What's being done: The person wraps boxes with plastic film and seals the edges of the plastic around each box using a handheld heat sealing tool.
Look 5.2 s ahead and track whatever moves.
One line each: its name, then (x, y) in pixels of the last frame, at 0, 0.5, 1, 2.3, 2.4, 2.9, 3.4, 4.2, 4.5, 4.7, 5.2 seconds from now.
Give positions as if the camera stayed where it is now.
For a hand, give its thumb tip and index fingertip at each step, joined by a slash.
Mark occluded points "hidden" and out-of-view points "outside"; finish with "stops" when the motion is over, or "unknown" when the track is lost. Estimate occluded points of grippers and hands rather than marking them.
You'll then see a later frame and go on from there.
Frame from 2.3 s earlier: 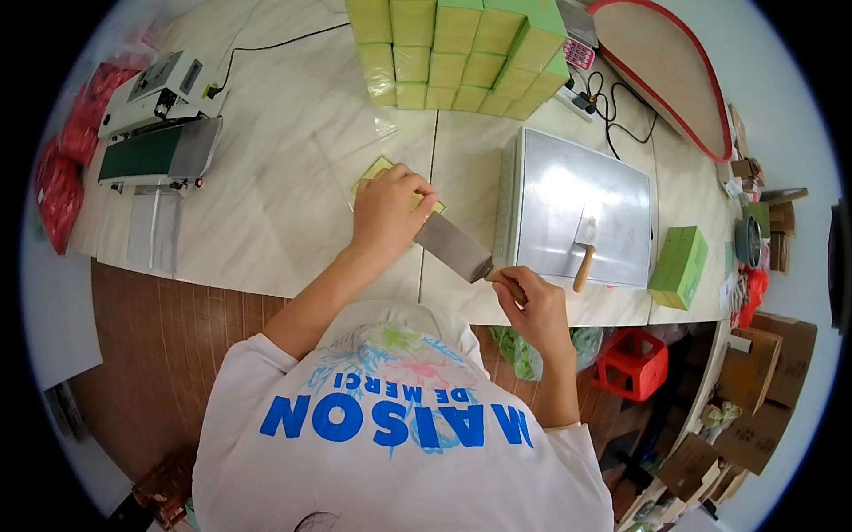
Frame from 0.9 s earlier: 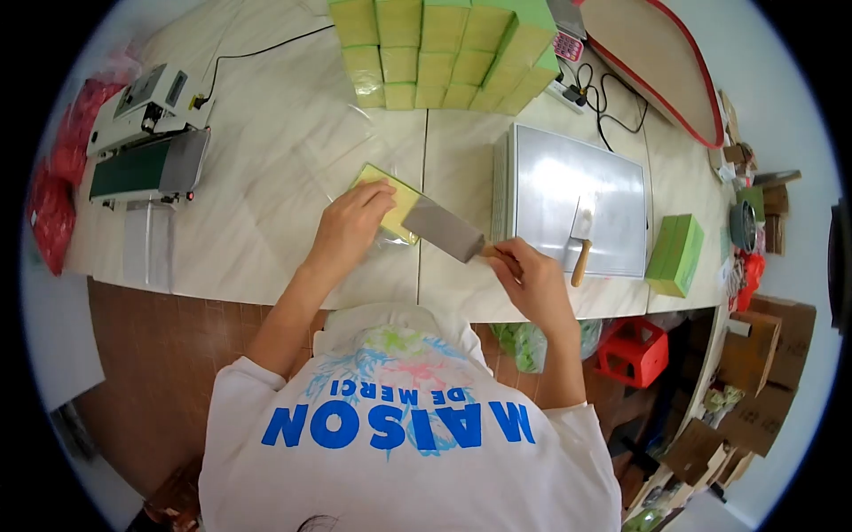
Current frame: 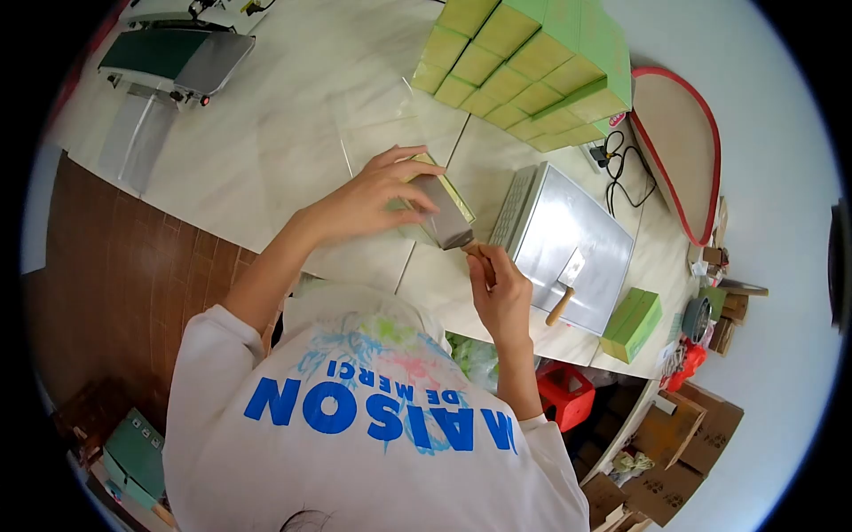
green carton wrapped in film: (439, 202) (431, 209) (426, 213) (419, 201) (421, 202) (422, 201) (422, 202) (426, 202) (425, 200) (421, 198) (419, 196)
metal spatula with wooden handle: (449, 223) (439, 234) (473, 276) (455, 245) (459, 251) (467, 252) (435, 201) (431, 207) (432, 211) (432, 200) (545, 260)
left hand: (413, 215)/(435, 205) (433, 205)/(434, 206) (439, 201)/(433, 198) (390, 135)/(437, 157) (392, 135)/(438, 155) (390, 134)/(436, 155) (386, 132)/(434, 155) stops
right hand: (473, 259)/(478, 252) (457, 268)/(463, 261) (501, 315)/(509, 307) (480, 283)/(483, 278) (484, 292)/(487, 288) (497, 292)/(499, 283) (456, 234)/(466, 239) (444, 244)/(459, 257) (448, 248)/(463, 259) (449, 237)/(463, 249) (550, 281)/(542, 289)

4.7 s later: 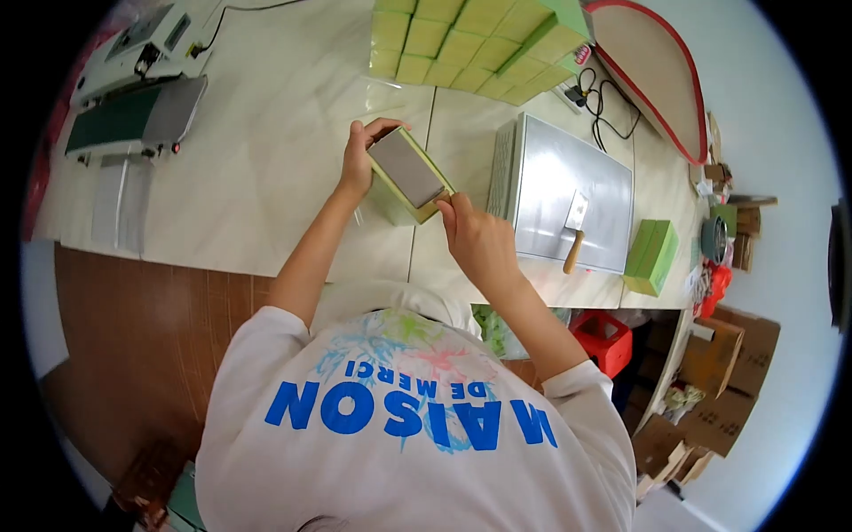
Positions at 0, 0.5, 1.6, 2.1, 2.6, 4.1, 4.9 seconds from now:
green carton wrapped in film: (405, 178) (404, 176) (600, 130) (584, 22) (576, 21) stops
metal spatula with wooden handle: (414, 176) (547, 210) stops
green carton with logo: (658, 258) (658, 258) (658, 258) (658, 258) (658, 258) (658, 256) (676, 261)
left hand: (352, 119)/(406, 129) (351, 121)/(401, 130) (502, 226)/(503, 190) (420, 194)/(419, 184) (410, 209)/(409, 199) (539, 221)/(538, 222) (561, 218)/(557, 220)
right hand: (439, 207)/(456, 215) (556, 229)/(551, 239) (639, 157)/(627, 140) (590, 8)/(600, 8) (618, 158)/(624, 152) (649, 257)/(669, 270) (665, 271)/(685, 274)

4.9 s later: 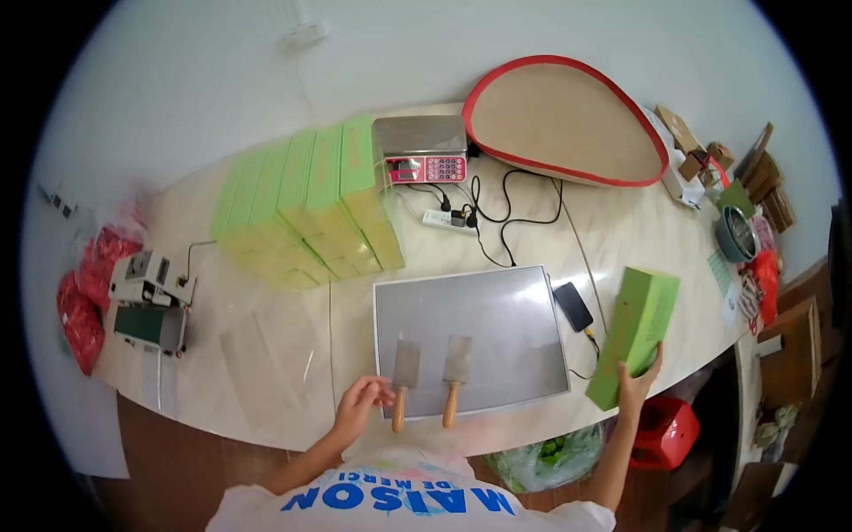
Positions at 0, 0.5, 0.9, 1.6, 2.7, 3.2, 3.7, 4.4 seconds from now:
green carton with logo: (635, 338) (318, 430) (247, 407) (247, 352) (255, 362) (277, 361) stops
clear plastic film sheet: (273, 366) hidden hidden (265, 377) (259, 371) (272, 374) (242, 377) (260, 365)
left hand: (373, 384)/(386, 383) (314, 419)/(346, 418) (234, 406)/(247, 390) (260, 402)/(241, 383) (251, 396)/(229, 377) (254, 410)/(239, 398) (237, 397)/(228, 379) (227, 333)/(213, 312)
right hand: (617, 362)/(660, 344) (338, 449)/(308, 453) (248, 412)/(273, 390) (252, 366)/(244, 336) (248, 375)/(249, 346) (309, 394)/(317, 380) (244, 413)/(231, 388) (253, 414)/(256, 416)

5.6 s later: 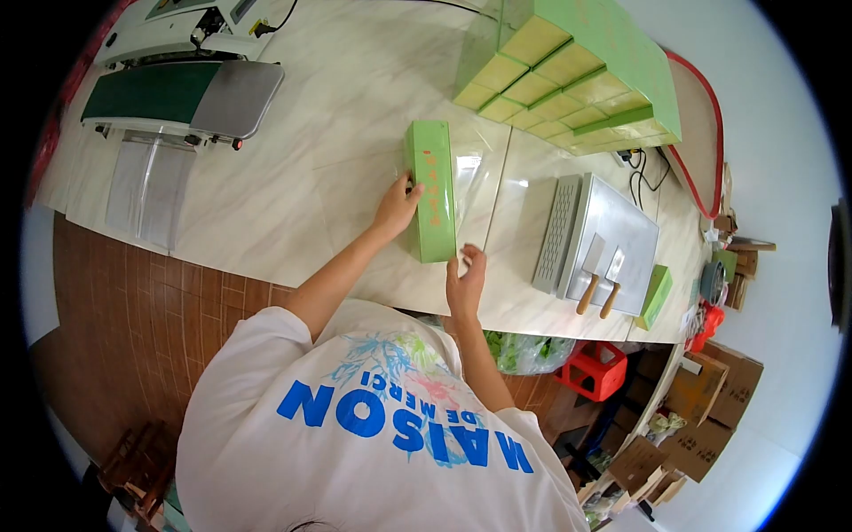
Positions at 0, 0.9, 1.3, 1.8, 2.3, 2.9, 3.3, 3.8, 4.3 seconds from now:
green carton with logo: (431, 190) (464, 230) (571, 220) (409, 219) (393, 244) (394, 251) (395, 247) (396, 230) (396, 233)
clear plastic film sheet: (459, 184) (396, 208) (404, 217) (402, 196) (400, 202) (398, 203) (397, 211) (398, 217) (402, 227)
left hand: (421, 185)/(411, 172) (380, 213)/(371, 183) (373, 219)/(371, 187) (333, 187)/(331, 176) (334, 172)/(334, 175) (400, 175)/(396, 177) (391, 196)/(403, 192) (390, 242)/(398, 210) (383, 252)/(400, 213)
right hand: (450, 258)/(462, 248) (460, 252)/(491, 221) (556, 264)/(604, 246) (435, 246)/(408, 210) (418, 266)/(387, 236) (420, 270)/(390, 241) (419, 261)/(391, 231) (420, 257)/(409, 226) (470, 214)/(468, 212)

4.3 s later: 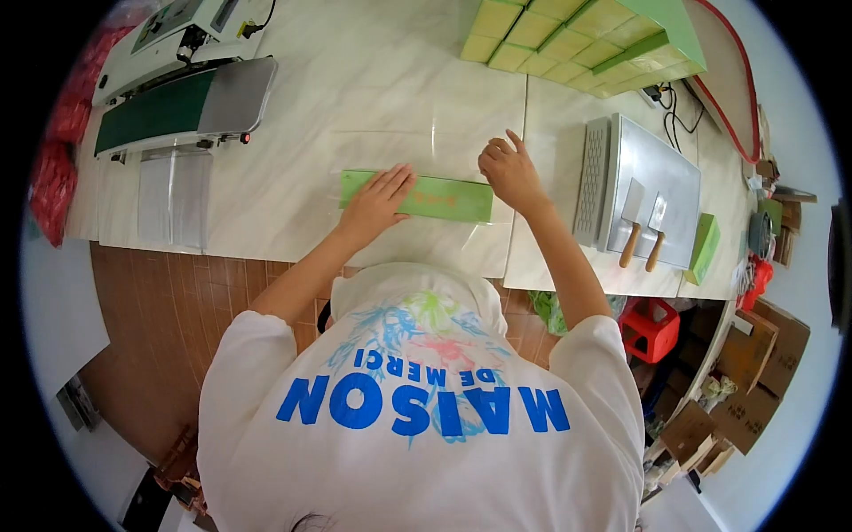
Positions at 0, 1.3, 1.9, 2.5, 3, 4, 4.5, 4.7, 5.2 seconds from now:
left hand: (404, 217)/(414, 175) (398, 220)/(412, 186) (309, 180)/(306, 176) (392, 219)/(402, 192) (394, 222)/(403, 196) (394, 222)/(405, 198) (403, 227)/(413, 192) (399, 222)/(403, 205) (396, 216)/(397, 204)
right hand: (490, 167)/(487, 165) (450, 228)/(448, 188) (451, 223)/(437, 192) (456, 226)/(464, 194) (497, 202)/(494, 207) (496, 201)/(495, 205) (493, 245)/(496, 242) (504, 237)/(508, 231) (464, 221)/(466, 218)

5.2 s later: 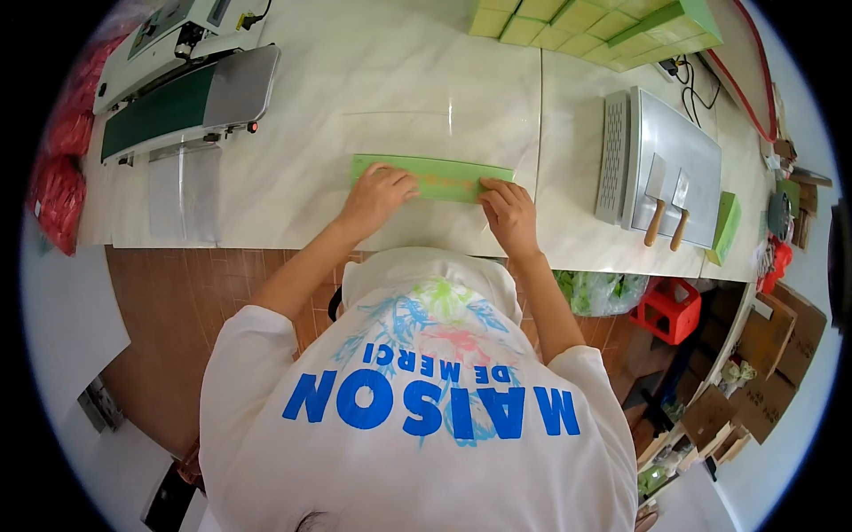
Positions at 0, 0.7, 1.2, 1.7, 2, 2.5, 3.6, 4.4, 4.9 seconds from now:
metal spatula with wooden handle: (658, 190) (658, 190) (658, 190) (658, 190) (658, 190) (658, 190) (658, 190) (654, 186) (460, 195)
left hand: (413, 196)/(414, 183) (370, 186)/(365, 177) (367, 186)/(365, 176) (371, 177)/(362, 175) (371, 177)/(361, 175) (370, 169)/(360, 167) (367, 159)/(363, 148) (383, 160)/(380, 155) (384, 161)/(382, 154)
right hand: (484, 199)/(486, 195) (545, 211)/(548, 206) (497, 203)/(498, 194) (501, 194)/(508, 191) (501, 194)/(507, 192) (499, 190)/(505, 189) (410, 189)/(389, 165) (658, 214)/(665, 216) (499, 208)/(498, 200)

